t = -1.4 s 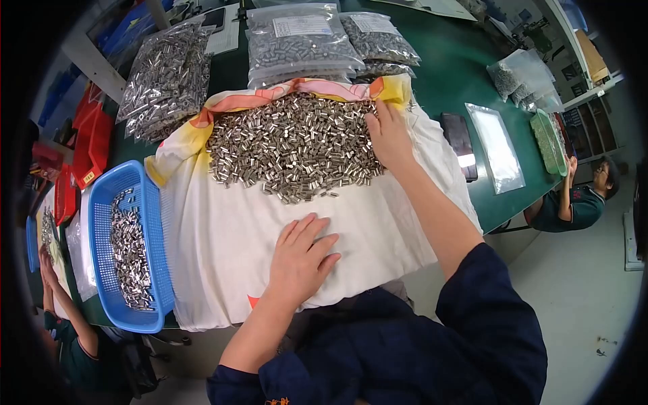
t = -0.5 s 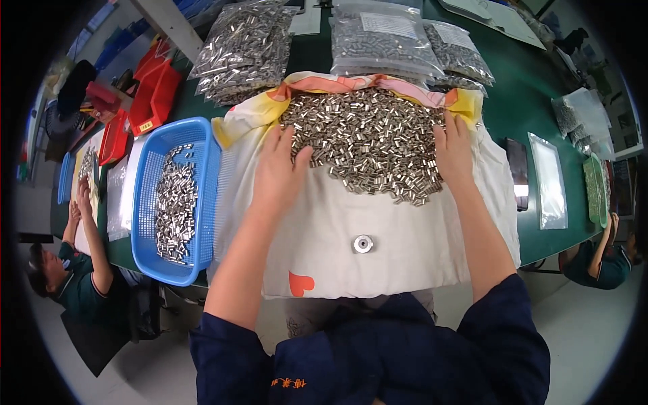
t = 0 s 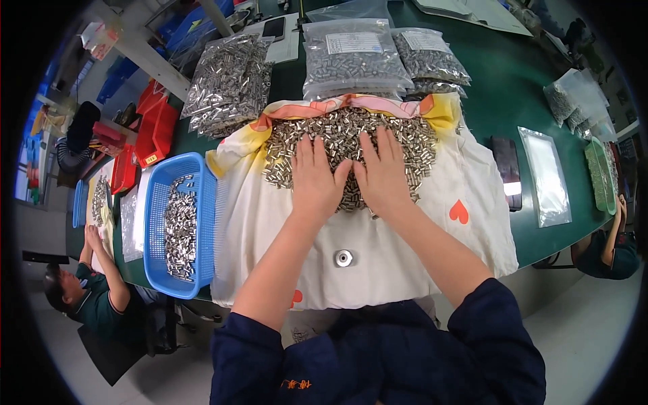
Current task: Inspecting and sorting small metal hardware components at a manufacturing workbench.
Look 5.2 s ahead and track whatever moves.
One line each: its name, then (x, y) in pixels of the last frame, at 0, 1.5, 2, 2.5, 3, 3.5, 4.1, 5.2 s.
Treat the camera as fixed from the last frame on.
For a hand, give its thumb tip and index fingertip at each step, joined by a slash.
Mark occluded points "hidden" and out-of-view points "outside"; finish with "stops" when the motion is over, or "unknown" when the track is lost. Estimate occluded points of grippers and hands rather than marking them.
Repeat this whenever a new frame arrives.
pile of small metal sleeves: (349, 152) (348, 163) (347, 161) (351, 165) (346, 162) (341, 160) (346, 154) (342, 163)
left hand: (344, 161)/(314, 139) (234, 112)/(236, 104) (207, 122)/(210, 122) (300, 164)/(303, 159) (296, 114)/(296, 103) (283, 151)/(284, 135) (338, 174)/(314, 145) (356, 284)/(357, 268)
right hand: (358, 163)/(366, 134) (410, 96)/(409, 94) (410, 91)/(412, 93) (394, 119)/(389, 111) (391, 104)/(383, 91) (403, 133)/(401, 115) (353, 169)/(363, 139) (358, 189)/(344, 152)

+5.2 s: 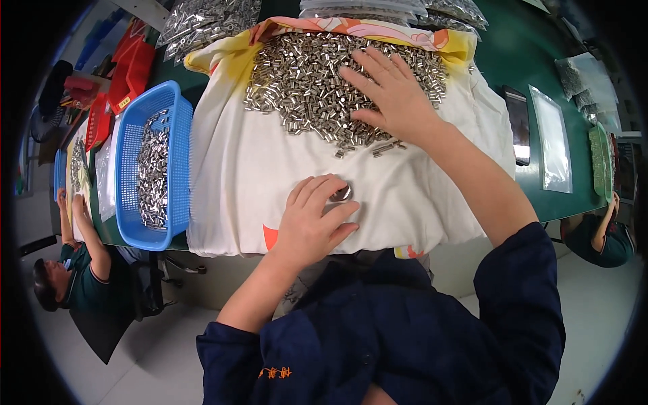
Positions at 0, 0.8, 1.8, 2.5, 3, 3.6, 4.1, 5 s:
round steel ring gauge: (341, 192) (343, 192) (343, 192) (343, 192) (343, 192) (343, 192) (343, 192) (319, 185)
left hand: (351, 225)/(354, 206) (409, 260)/(425, 222) (414, 268)/(431, 237) (300, 105)/(267, 84) (346, 101)/(328, 62) (342, 170)/(326, 95) (333, 74)/(316, 25) (353, 189)/(356, 172)
right hand: (356, 116)/(343, 73) (473, 172)/(473, 145) (347, 110)/(339, 99) (386, 105)/(401, 73) (345, 92)/(345, 56) (372, 173)/(354, 114) (351, 76)/(340, 31) (409, 208)/(404, 193)

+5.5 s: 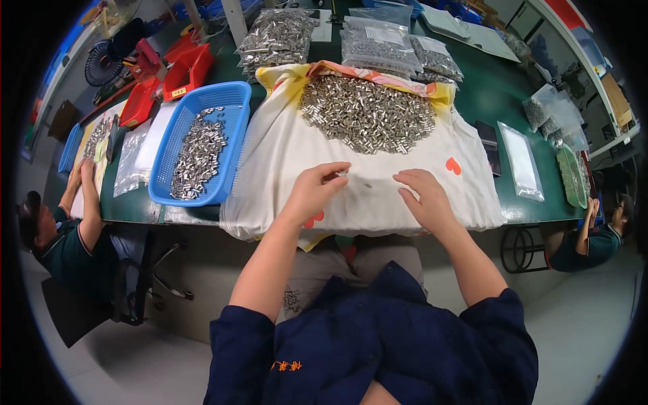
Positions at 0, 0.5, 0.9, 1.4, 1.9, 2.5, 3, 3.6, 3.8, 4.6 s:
round steel ring gauge: (341, 173) (325, 147) (315, 138) (319, 142) (320, 146) (319, 145) (322, 154) (320, 146) stops
small metal sleeve: (368, 185) (370, 185) (351, 165) (323, 139) (322, 140) (322, 158) (321, 173) stops
left hand: (342, 184)/(350, 173) (316, 144)/(325, 138) (311, 138)/(317, 130) (319, 156)/(321, 137) (321, 160)/(323, 142) (321, 156)/(322, 142) (325, 166)/(327, 151) (320, 159)/(322, 142) stops
right hand: (403, 190)/(399, 177) (375, 198)/(374, 196) (378, 195)/(371, 188) (330, 146)/(328, 142) (332, 148)/(331, 144) (342, 136)/(341, 133) (334, 145)/(333, 141) (337, 149)/(335, 146) (338, 150)/(334, 148) (330, 147)/(328, 141)

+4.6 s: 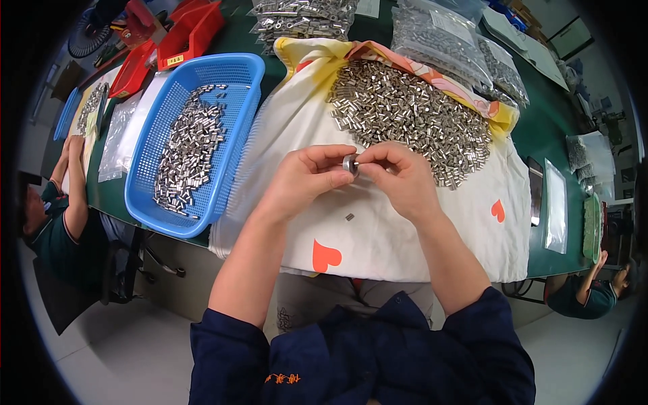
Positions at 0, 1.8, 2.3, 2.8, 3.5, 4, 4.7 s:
round steel ring gauge: (350, 164) (349, 165) (348, 165) (360, 191) (350, 165) (348, 165) (354, 168)
small metal sleeve: (357, 164) (355, 166) (354, 166) (345, 192) (333, 229) stops
left hand: (345, 178)/(351, 150) (348, 176)/(351, 152) (351, 176)/(351, 154) (360, 206)/(364, 183) (350, 176)/(351, 155) stops
right hand: (364, 167)/(362, 158) (365, 171)/(363, 164) (368, 171)/(366, 164) (377, 157)/(377, 154) (364, 172)/(363, 165) (374, 164)/(368, 160) (373, 169)/(369, 165)

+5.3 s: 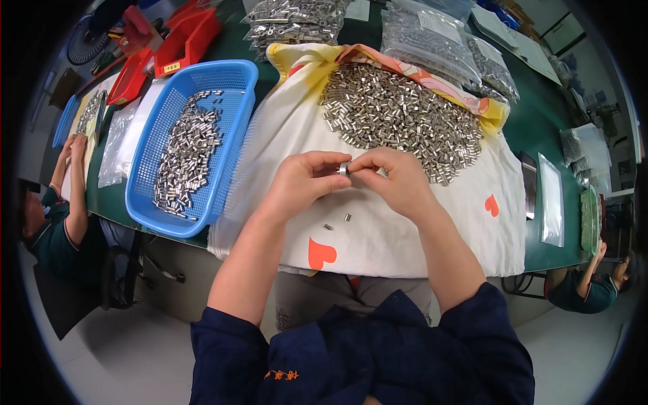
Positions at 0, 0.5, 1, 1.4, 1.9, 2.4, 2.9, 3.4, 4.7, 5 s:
small metal sleeve: (349, 169) (305, 226) stops
left hand: (345, 181)/(345, 161) (349, 186)/(351, 166) (347, 185)/(350, 164) (346, 180)/(348, 158) (342, 176)/(344, 153) (350, 190)/(355, 169) (349, 192)/(354, 170) (342, 177)/(344, 154) stops
right hand: (356, 175)/(356, 166) (373, 156)/(372, 154) (373, 159)/(371, 155) (364, 157)/(364, 150) (354, 168)/(353, 163) (369, 157)/(370, 150) (362, 154)/(361, 149) (355, 171)/(354, 165) stops

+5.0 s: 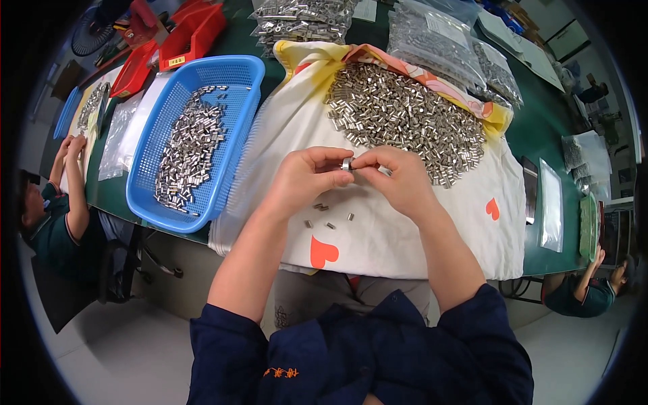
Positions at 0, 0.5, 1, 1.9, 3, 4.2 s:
right hand: (360, 172)/(359, 166) (364, 152)/(360, 147) (361, 162)/(361, 156) (365, 160)/(364, 150) (357, 166)/(357, 159) (363, 160)/(362, 155)

